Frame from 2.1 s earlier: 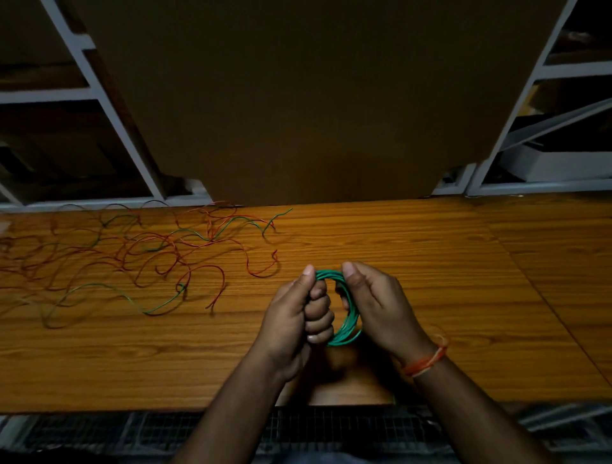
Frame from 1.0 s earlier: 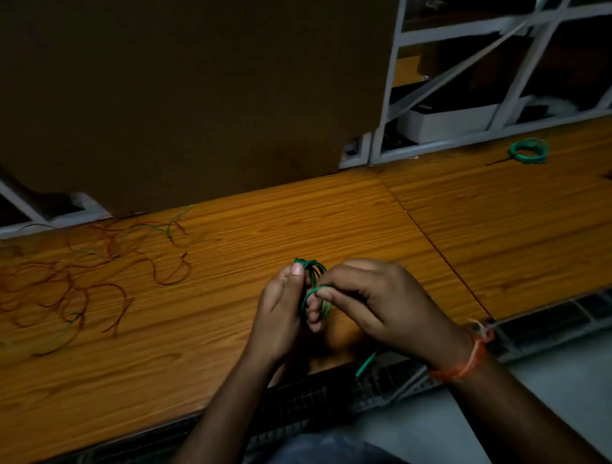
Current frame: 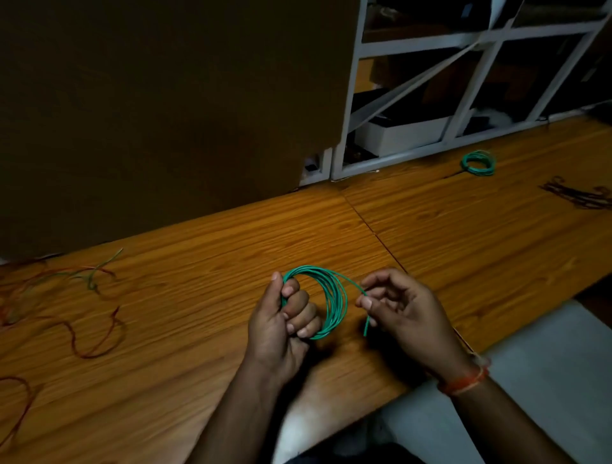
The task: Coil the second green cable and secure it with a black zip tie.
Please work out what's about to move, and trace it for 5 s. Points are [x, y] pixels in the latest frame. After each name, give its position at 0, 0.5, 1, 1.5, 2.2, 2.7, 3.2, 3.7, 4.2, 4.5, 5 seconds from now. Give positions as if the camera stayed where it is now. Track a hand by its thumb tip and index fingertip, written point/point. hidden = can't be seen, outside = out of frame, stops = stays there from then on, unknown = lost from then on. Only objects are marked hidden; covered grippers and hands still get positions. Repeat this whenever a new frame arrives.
green cable: [316, 301] [417, 265] [470, 260] [461, 267] [491, 238] [508, 214] [527, 215] [530, 217] stops
left hand: [279, 272]/[289, 294] [383, 250]/[401, 263] [438, 239]/[458, 249] [427, 245]/[449, 259] [453, 221]/[473, 231] [492, 200]/[503, 207] [517, 194]/[524, 203] [527, 193]/[520, 206] [522, 197]/[527, 205] [520, 197]/[520, 206] [521, 196]/[529, 203]
right hand: [361, 301]/[363, 287] [435, 262]/[436, 263] [483, 263]/[495, 269] [476, 267]/[487, 275] [501, 205]/[489, 219] [517, 187]/[503, 208] [549, 194]/[544, 206] [573, 196]/[571, 201] [557, 220]/[551, 215] [582, 211]/[573, 206] [570, 218]/[572, 214]

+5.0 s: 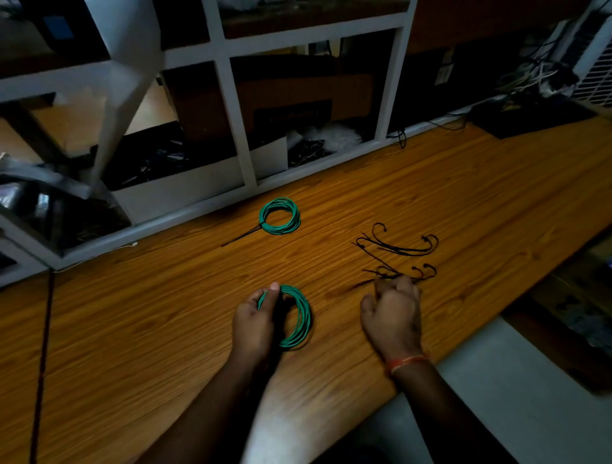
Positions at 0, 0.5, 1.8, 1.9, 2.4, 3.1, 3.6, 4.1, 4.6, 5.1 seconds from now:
green cable: [288, 317] [288, 316] [281, 317] [279, 316] [281, 316] [277, 316] [276, 321] [282, 320] stops
black zip tie: [387, 276] [357, 292] [299, 288] [296, 273] [316, 267] [281, 319] [267, 291] [271, 302] [282, 284] [298, 289]
left hand: [276, 284]/[287, 295] [277, 285]/[286, 295] [262, 288]/[271, 297] [260, 286]/[270, 297] [262, 282]/[277, 292] [252, 290]/[258, 306] [261, 295]/[273, 296] [264, 287]/[269, 305] stops
right hand: [369, 297]/[378, 288] [361, 309]/[359, 303] [308, 297]/[312, 294] [293, 279]/[303, 276] [316, 257]/[315, 257] [286, 311]/[287, 308] [277, 315]/[282, 313] [289, 311]/[288, 309] [286, 285]/[275, 279] [302, 271]/[329, 220]

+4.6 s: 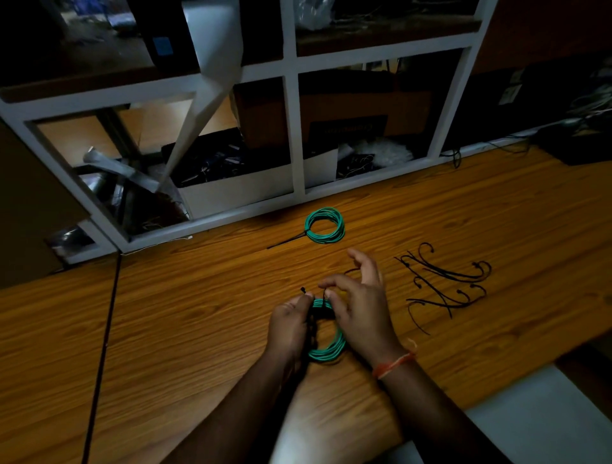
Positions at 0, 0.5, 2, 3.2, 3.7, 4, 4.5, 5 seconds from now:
green cable: [326, 330] [324, 330] [326, 341] [332, 348] [332, 351] [330, 348] [329, 343] [331, 343]
black zip tie: [325, 292] [341, 299] [320, 297] [330, 304] [329, 295] [326, 292] [327, 290] [328, 283]
left hand: [310, 294]/[316, 312] [310, 294]/[312, 311] [320, 298]/[322, 316] [329, 307]/[339, 324] [334, 305]/[344, 316] [324, 293]/[338, 315] [334, 301]/[334, 297] [331, 305]/[339, 312]
right hand: [329, 294]/[319, 286] [347, 282]/[381, 234] [326, 296]/[327, 292] [322, 292]/[325, 302] [329, 271]/[330, 274] [318, 271]/[322, 275] [322, 271]/[326, 274] [330, 250]/[332, 253]

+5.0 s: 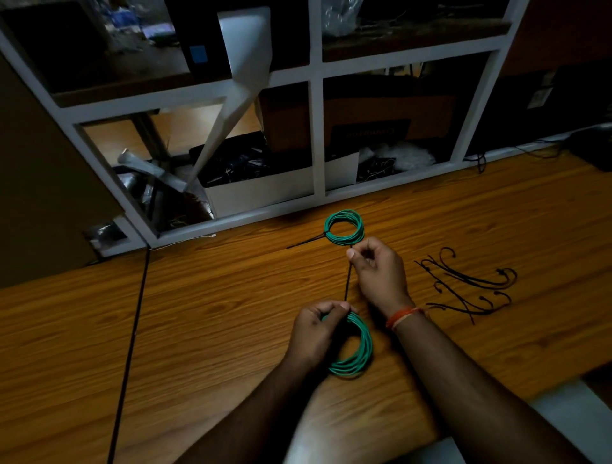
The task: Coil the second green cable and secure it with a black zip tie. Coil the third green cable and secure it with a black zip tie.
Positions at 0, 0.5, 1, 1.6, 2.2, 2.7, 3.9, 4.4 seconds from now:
green cable: [348, 343] [338, 336] [324, 308] [385, 215] [388, 221] [385, 221] hidden hidden
black zip tie: [347, 284] [336, 271] [306, 254] [372, 197] [382, 184] [374, 192] hidden hidden
left hand: [349, 306]/[357, 313] [338, 300]/[344, 310] [313, 278]/[324, 278] [362, 226]/[365, 218] [346, 243]/[355, 238] [324, 241]/[332, 236] outside outside
right hand: [350, 251]/[351, 254] [342, 233]/[342, 236] [338, 299]/[330, 284] [404, 206]/[403, 200] [404, 213]/[404, 209] [389, 207]/[396, 202] outside outside

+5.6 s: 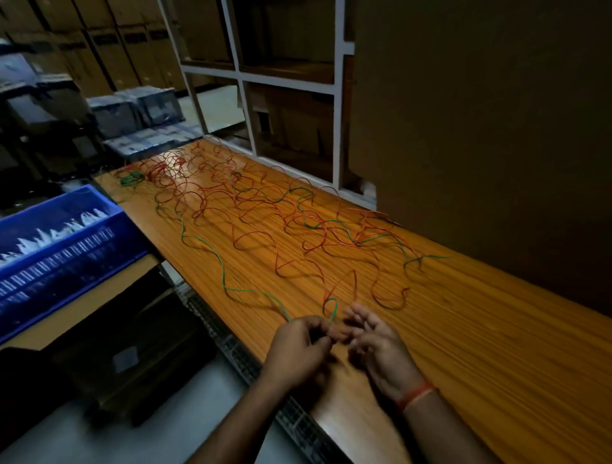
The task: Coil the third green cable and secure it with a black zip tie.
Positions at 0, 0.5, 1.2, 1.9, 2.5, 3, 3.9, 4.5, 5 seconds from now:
green cable: [226, 282] [251, 305] [312, 358] [338, 432] [216, 344] [259, 256] [331, 348] outside [439, 454]
left hand: [327, 342]/[339, 343] [350, 374]/[365, 372] [364, 396]/[359, 389] [443, 450]/[463, 457] [199, 255]/[193, 244] [165, 232]/[158, 219] [292, 301]/[292, 296] [389, 386]/[402, 421] [373, 299]/[398, 290]
right hand: [350, 346]/[347, 308] [364, 342]/[360, 351] [530, 387]/[528, 406] [517, 400]/[509, 400] [343, 305]/[338, 309] [292, 279]/[283, 271] [352, 336]/[342, 342] [422, 391]/[406, 404] outside

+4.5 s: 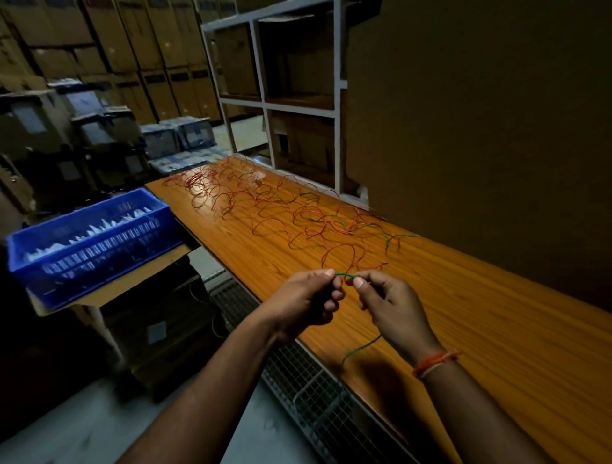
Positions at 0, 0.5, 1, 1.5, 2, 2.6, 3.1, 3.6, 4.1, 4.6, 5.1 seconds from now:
green cable: [359, 348] [355, 296] [426, 340] [493, 352] [520, 376] [524, 380] [521, 374] [517, 377] [517, 383] [519, 330] [477, 303]
left hand: [336, 272]/[340, 287] [328, 220]/[343, 216] [413, 264]/[424, 277] [480, 290]/[489, 304] [506, 312]/[531, 333] [514, 312]/[536, 330] [514, 314]/[538, 334] [509, 317]/[534, 338] [508, 320]/[522, 332] [489, 282]/[495, 282] [457, 260]/[469, 258]
right hand: [357, 278]/[348, 286] [369, 343]/[369, 348] [432, 268]/[428, 272] [503, 290]/[488, 311] [545, 317]/[531, 343] [552, 318]/[529, 341] [560, 332]/[530, 335] [550, 333]/[524, 336] [544, 337]/[520, 343] [518, 356]/[513, 356] [521, 390]/[519, 396]

